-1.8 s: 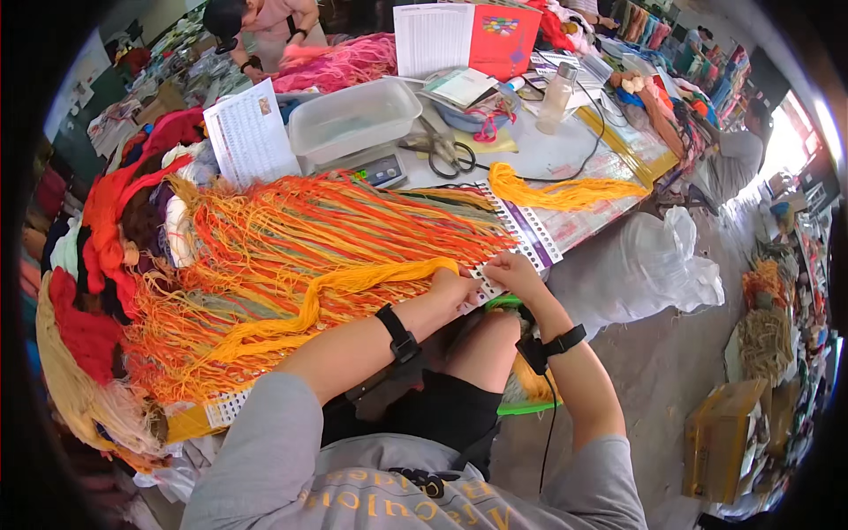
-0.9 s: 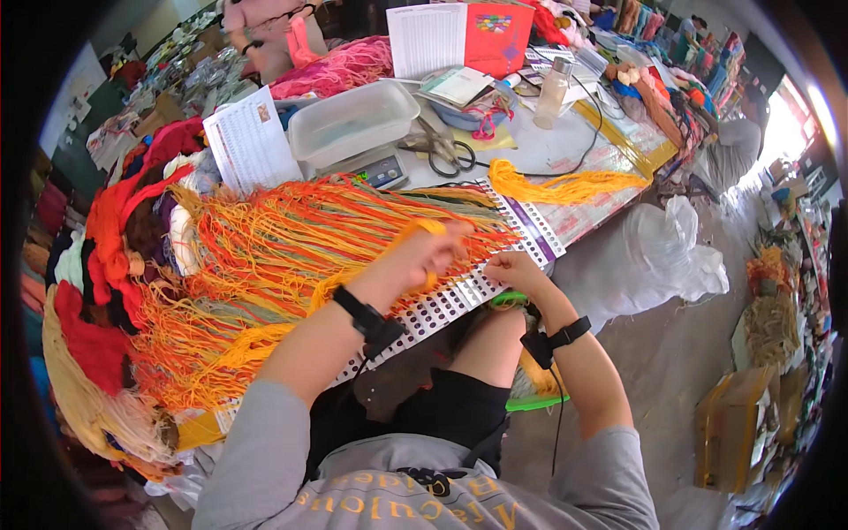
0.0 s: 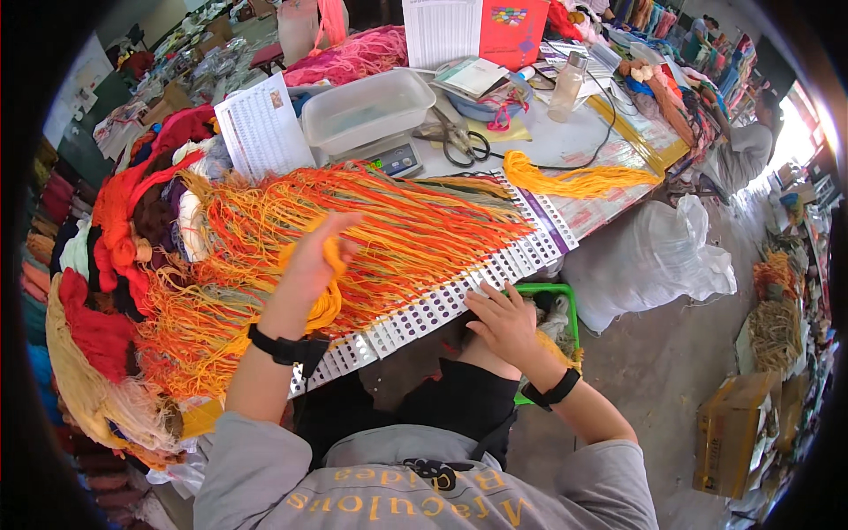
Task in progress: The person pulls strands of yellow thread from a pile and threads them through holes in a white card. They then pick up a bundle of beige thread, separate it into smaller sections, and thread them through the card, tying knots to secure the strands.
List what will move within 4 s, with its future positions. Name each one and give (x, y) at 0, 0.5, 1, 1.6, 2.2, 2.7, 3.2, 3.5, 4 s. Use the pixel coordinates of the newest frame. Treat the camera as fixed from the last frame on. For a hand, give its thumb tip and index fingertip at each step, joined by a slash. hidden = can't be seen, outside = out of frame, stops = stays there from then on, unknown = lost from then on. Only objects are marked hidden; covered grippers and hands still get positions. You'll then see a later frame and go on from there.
long yellow thread bundle: (327, 294) (339, 275) (342, 278) (348, 282) (311, 239) (363, 255) (365, 252) (345, 264) (356, 264)
left hand: (333, 214)/(352, 217) (413, 236)/(439, 250) (419, 242)/(445, 256) (439, 250)/(467, 264) (375, 196)/(395, 198) (492, 243)/(503, 254) (503, 250)/(508, 256) (501, 259)/(502, 262) (514, 259)/(516, 267)
right hand: (472, 325)/(471, 302) (471, 318)/(473, 298) (461, 331)/(461, 311) (454, 279)/(449, 282) (611, 249)/(608, 243) (505, 254)/(507, 257) (510, 253)/(510, 256) (505, 253)/(507, 258) (519, 251)/(520, 257)

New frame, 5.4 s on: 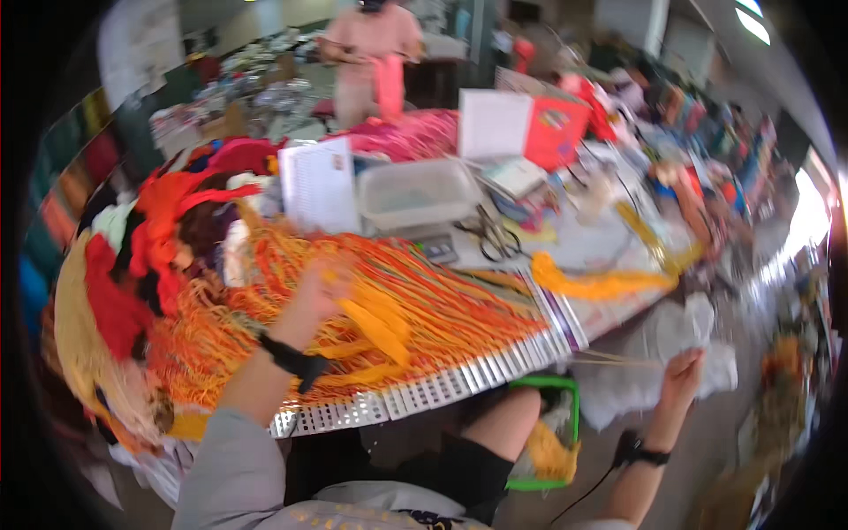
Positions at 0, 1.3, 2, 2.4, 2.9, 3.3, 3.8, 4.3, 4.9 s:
long yellow thread bundle: (374, 318) (404, 332) (435, 331) (396, 298) (457, 340) (449, 346) (400, 307) (410, 322) (369, 338)
yellow thread strand: (620, 359) (519, 346) hidden hidden hidden hidden hidden hidden hidden
left hand: (335, 253)/(351, 258) (514, 345)/(513, 349) (443, 282)/(445, 288) (437, 291)/(454, 298) (475, 294)/(502, 308) (462, 292)/(482, 303) (489, 309)/(506, 323) (528, 341)/(529, 347) (512, 289)/(521, 286)
right hand: (705, 352)/(699, 353) (523, 344)/(527, 348) (524, 342)/(523, 348) (492, 339)/(492, 339) (495, 329)/(491, 332) (554, 326)/(544, 325) (593, 333)/(591, 331) (535, 341)/(535, 343) (535, 346)/(536, 347)

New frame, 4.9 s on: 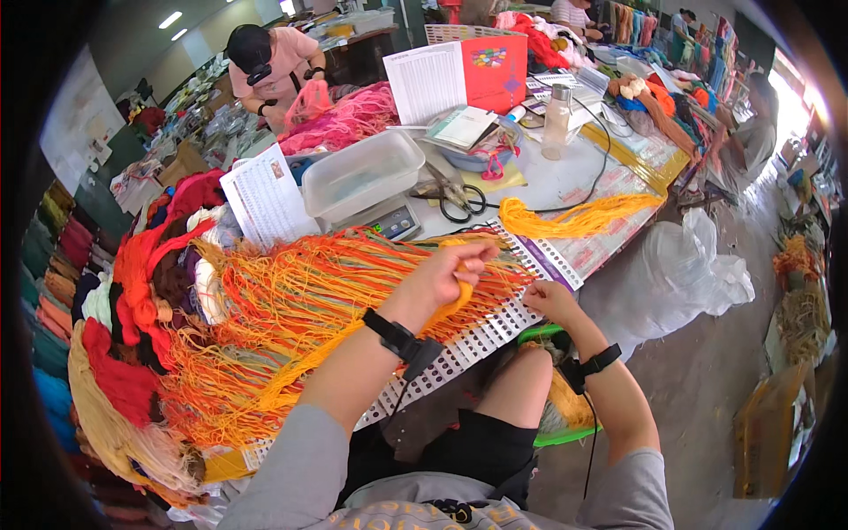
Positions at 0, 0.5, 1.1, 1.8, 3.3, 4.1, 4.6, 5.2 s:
long yellow thread bundle: (344, 338) (406, 308) (438, 336) (394, 328) (456, 305) (405, 301) (451, 332) (381, 277)
yellow thread strand: hidden hidden hidden (608, 297) (512, 275) hidden hidden hidden
left hand: (480, 248)/(491, 242) (385, 246)/(393, 248) (452, 269)/(484, 277) (361, 253)/(377, 264) (483, 237)/(495, 240) (417, 261)/(435, 264) (439, 261)/(465, 269) (453, 256)/(471, 260)
right hand: (526, 301)/(528, 301) (522, 296)/(523, 301) (476, 301)/(472, 306) (672, 276)/(670, 286) (526, 293)/(529, 295) (484, 291)/(484, 289) (485, 301)/(478, 304) (580, 268)/(578, 264)

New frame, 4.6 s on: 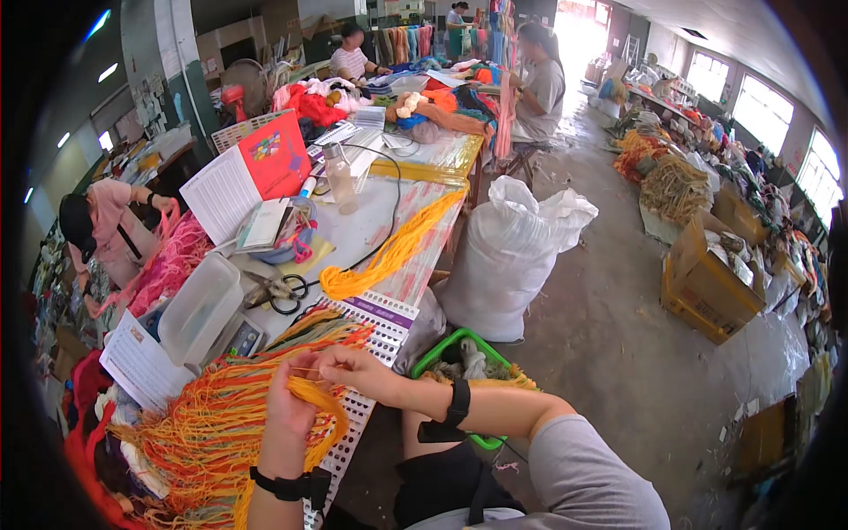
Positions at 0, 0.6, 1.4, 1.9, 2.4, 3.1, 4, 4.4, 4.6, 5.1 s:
long yellow thread bundle: (326, 408) (248, 394) (293, 401) (318, 368) (294, 389) (321, 394) (315, 398) (278, 410) (259, 433) (284, 396)
yellow thread strand: hidden hidden hidden hidden hidden hidden (306, 339) (446, 296) (492, 280) (377, 328)
left hand: (281, 357)/(304, 352) (291, 346)/(306, 341) (369, 337)/(374, 336) (315, 309)/(318, 303) (246, 337)/(249, 339) (288, 335)/(315, 329) (268, 340)/(287, 330) (220, 358)/(233, 349) (164, 380)/(170, 377) (360, 328)/(371, 332)
right hand: (326, 371)/(324, 376) (402, 293)/(399, 291) (370, 330)/(373, 331) (372, 334)/(378, 333) (367, 330)/(373, 333) (317, 355)/(318, 362) (325, 346)/(330, 359) (435, 269)/(425, 271) (563, 222)/(560, 230) (385, 326)/(387, 326)

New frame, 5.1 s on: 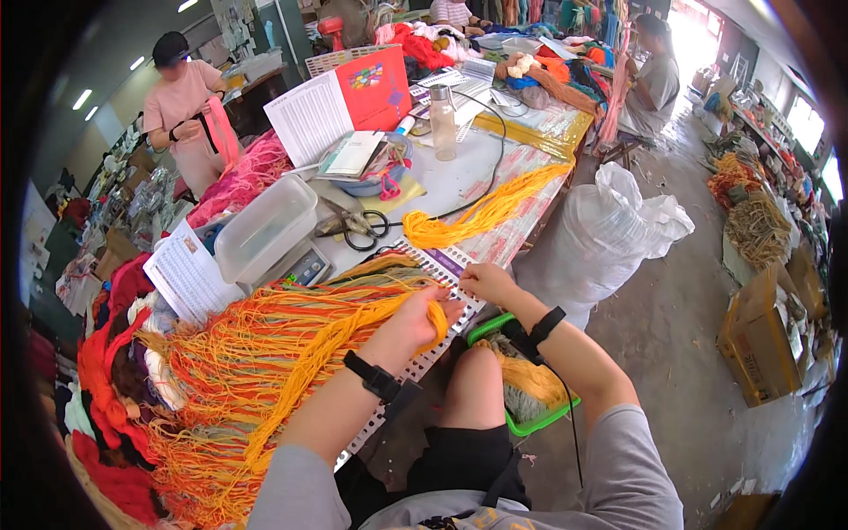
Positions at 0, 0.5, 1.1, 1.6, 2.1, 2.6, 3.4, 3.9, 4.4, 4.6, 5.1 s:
long yellow thread bundle: (338, 334) (344, 340) (340, 349) (310, 344) (346, 390) (312, 431) (290, 423) (309, 436) (313, 430) (314, 430) (401, 487)
knotted yellow thread bundle: (482, 216) (482, 216) (482, 216) (482, 216) (482, 216) (482, 216) (482, 216) (481, 212) (512, 185) (551, 203) (377, 526)
left hand: (438, 282)/(449, 289) (453, 286)/(458, 291) (454, 285)/(458, 290) (243, 271)/(250, 269) (184, 346)/(231, 360) outside (216, 489)/(209, 481) (242, 469)/(230, 461) (253, 444)/(252, 437) (253, 450)/(265, 442) (347, 513)/(345, 497)
right hand: (463, 285)/(464, 286) (461, 281)/(462, 282) (461, 282)/(464, 287) (466, 274)/(472, 280) (358, 462)/(350, 472) (401, 478)/(400, 468) (387, 460)/(394, 455) (421, 231)/(425, 214) (526, 176)/(532, 163) (588, 191)/(588, 171) (369, 494)/(364, 460)

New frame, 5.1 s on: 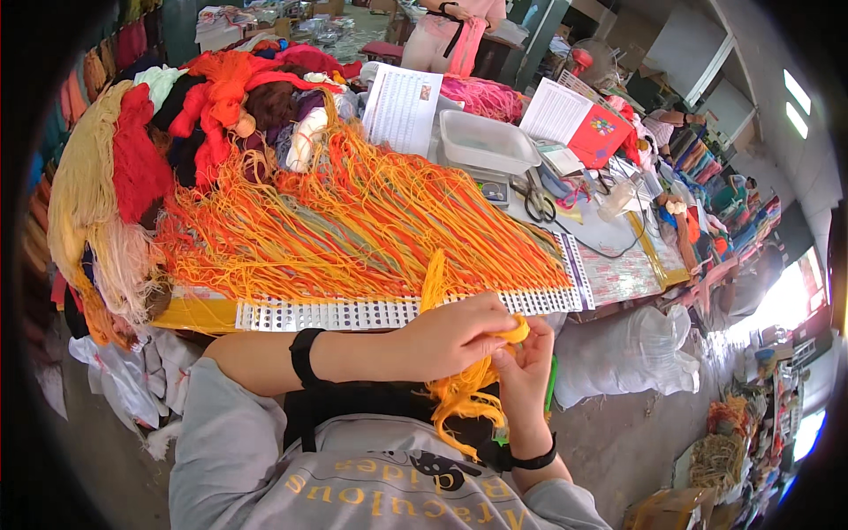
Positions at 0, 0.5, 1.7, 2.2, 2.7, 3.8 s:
long yellow thread bundle: (466, 378) (622, 352) (509, 395) stops
knotted yellow thread bundle: (484, 378) (634, 340) (513, 390) stops
left hand: (499, 343)/(511, 329) (478, 426)/(517, 413) (285, 314)/(292, 302) (279, 325)/(287, 313) (260, 336)/(271, 325) (246, 339)/(256, 329)
right hand: (495, 349)/(520, 320) (669, 354)/(678, 339) (632, 391)/(613, 354) (674, 454)/(648, 469) (659, 465)/(624, 520) outside

